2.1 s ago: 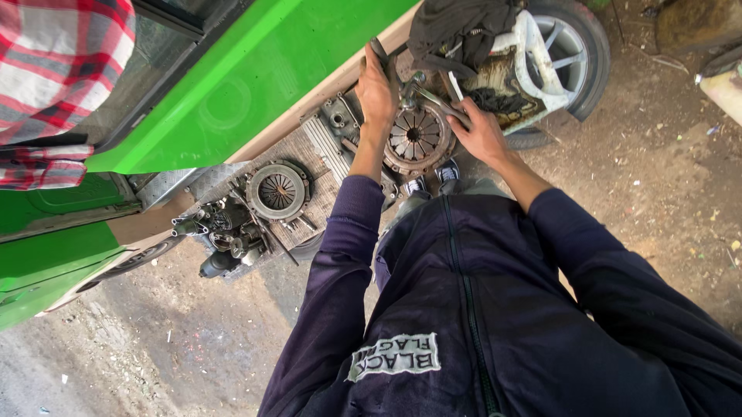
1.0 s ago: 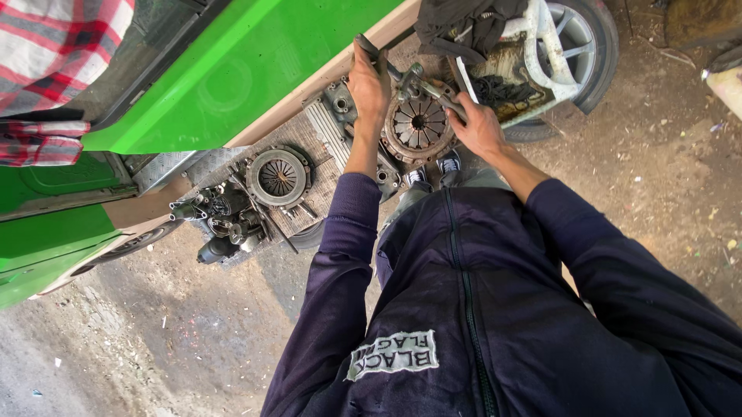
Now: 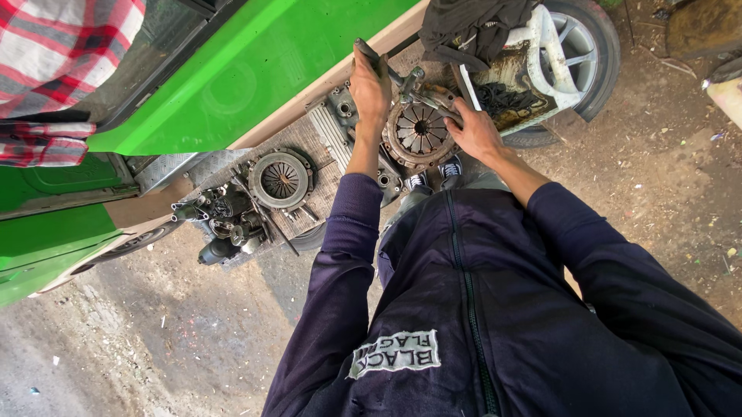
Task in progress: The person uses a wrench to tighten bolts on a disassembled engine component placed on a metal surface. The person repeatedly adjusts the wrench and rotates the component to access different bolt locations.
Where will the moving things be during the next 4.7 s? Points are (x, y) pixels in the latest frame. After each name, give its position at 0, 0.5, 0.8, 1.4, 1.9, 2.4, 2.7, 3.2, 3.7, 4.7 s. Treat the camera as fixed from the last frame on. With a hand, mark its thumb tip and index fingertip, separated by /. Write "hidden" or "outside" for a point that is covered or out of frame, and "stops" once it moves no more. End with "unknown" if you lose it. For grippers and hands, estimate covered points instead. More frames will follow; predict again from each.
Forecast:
dark metal shaft with forked end: (388, 71) (389, 71) (398, 70) (416, 76) (414, 75) (410, 77) (408, 72) (414, 74) (408, 74) (404, 76)
dark-handled metal hand tool: (441, 108) (442, 102) (445, 99) (449, 96) (453, 91) (451, 93) (447, 97) (454, 100) (454, 99) (444, 114)
left hand: (381, 60)/(353, 43) (383, 62)/(354, 45) (404, 60)/(379, 40) (419, 72)/(400, 48) (415, 73)/(395, 46) (413, 74)/(391, 47) (410, 74)/(388, 51) (416, 73)/(395, 47) (410, 73)/(387, 48) (407, 72)/(385, 47)
right hand: (448, 126)/(455, 116) (446, 116)/(450, 107) (454, 113)/(455, 102) (459, 109)/(459, 97) (459, 107)/(460, 100) (459, 107)/(464, 100) (453, 116)/(457, 111) (460, 110)/(466, 101) (461, 112)/(466, 107) (445, 123)/(453, 117)

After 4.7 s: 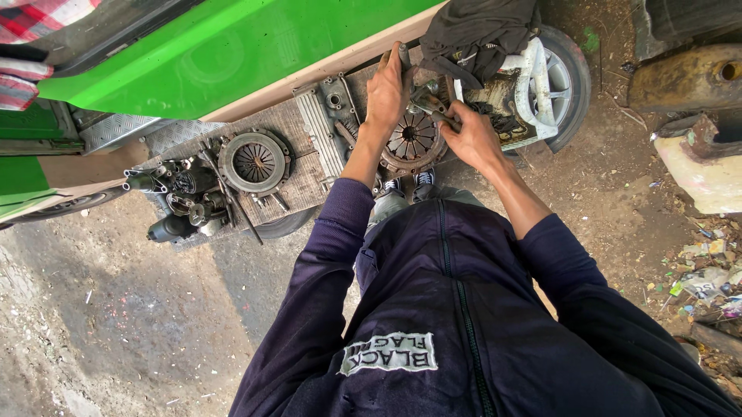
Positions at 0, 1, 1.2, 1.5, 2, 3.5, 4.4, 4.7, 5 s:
dark metal shaft with forked end: (407, 71) (413, 69) (417, 70) (423, 72) (423, 70) (414, 70) (405, 74) (393, 107) (397, 104)
dark-handled metal hand tool: (441, 116) (457, 89) (440, 82) (455, 110) (446, 100) (440, 125) (452, 138) (464, 117) (448, 89)
left hand: (411, 68)/(394, 37) (416, 65)/(397, 37) (419, 69)/(408, 38) (426, 66)/(411, 35) (429, 69)/(415, 34) (420, 62)/(402, 33) (408, 68)/(388, 40) (399, 104)/(385, 93) (397, 108)/(387, 102)
right hand: (441, 125)/(448, 121) (457, 103)/(461, 91) (436, 92)/(440, 84) (462, 123)/(468, 116) (445, 116)/(453, 104) (445, 138)/(453, 131) (453, 148)/(461, 141) (469, 129)/(479, 120) (450, 95)/(460, 81)

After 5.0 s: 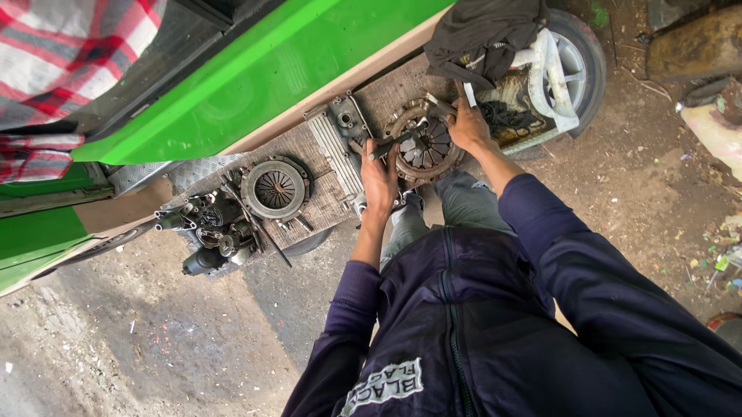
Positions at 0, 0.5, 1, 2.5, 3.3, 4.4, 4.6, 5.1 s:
dark gray rag: (485, 37) (485, 37) (476, 40) (420, 100) (413, 101) (408, 89) (410, 90) (416, 93)
left hand: (394, 146)/(383, 141) (384, 146)/(373, 144) (383, 143)/(372, 141) (392, 151)/(381, 133) (389, 145)/(378, 137) (394, 138)/(384, 129) (397, 138)/(384, 132) (400, 129)/(388, 121)
right hand: (447, 113)/(456, 97) (445, 119)/(450, 109) (472, 48)/(476, 58) (394, 151)/(399, 122) (398, 148)/(401, 119) (403, 141)/(407, 114) (404, 142)/(409, 118) (407, 143)/(417, 118)

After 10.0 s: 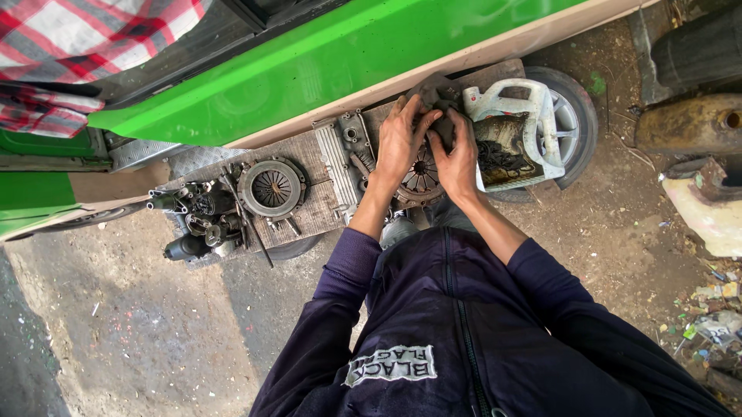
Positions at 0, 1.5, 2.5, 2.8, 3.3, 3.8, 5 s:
dark metal shaft with forked end: hidden (401, 146) (386, 153) (390, 153) (391, 156) (402, 151) hidden
left hand: (437, 113)/(421, 106) (387, 152)/(386, 144) (372, 159)/(372, 151) (373, 159)/(372, 152) (376, 162)/(374, 155) (390, 153)/(379, 149) (453, 110)/(435, 106)
right hand: (433, 137)/(450, 112) (435, 150)/(437, 134) (405, 144)/(400, 143) (424, 144)/(422, 139) (419, 150)/(415, 147) (425, 163)/(429, 146) (438, 159)/(457, 132)

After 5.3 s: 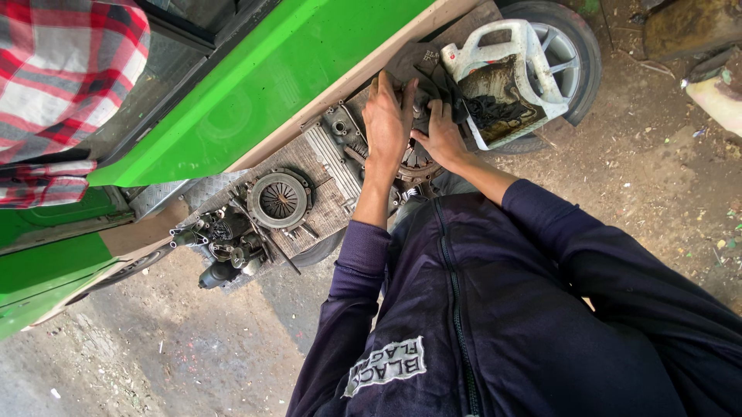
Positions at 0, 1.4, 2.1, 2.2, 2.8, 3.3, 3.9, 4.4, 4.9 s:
dark metal shaft with forked end: hidden (404, 114) (417, 111) (419, 112) (414, 109) (404, 112) (393, 114) (395, 125) (399, 128)
dark gray rag: (423, 78) (418, 75) (416, 70) (417, 71) (411, 69) (419, 69) (405, 81) (411, 85) (412, 83)
left hand: (414, 78)/(395, 79) (395, 96)/(380, 96) (409, 86)/(392, 83) (409, 85)/(392, 83) (415, 102)/(405, 92) (393, 107)/(390, 95) (393, 126)/(388, 111) (394, 136)/(395, 124) (397, 138)/(387, 128)
right hand: (411, 131)/(432, 102) (430, 117)/(430, 122) (435, 127)/(434, 109) (434, 125)/(430, 110) (422, 82)/(415, 59) (417, 97)/(421, 90) (425, 98)/(430, 99) (428, 110)/(432, 108) (429, 120)/(440, 112)

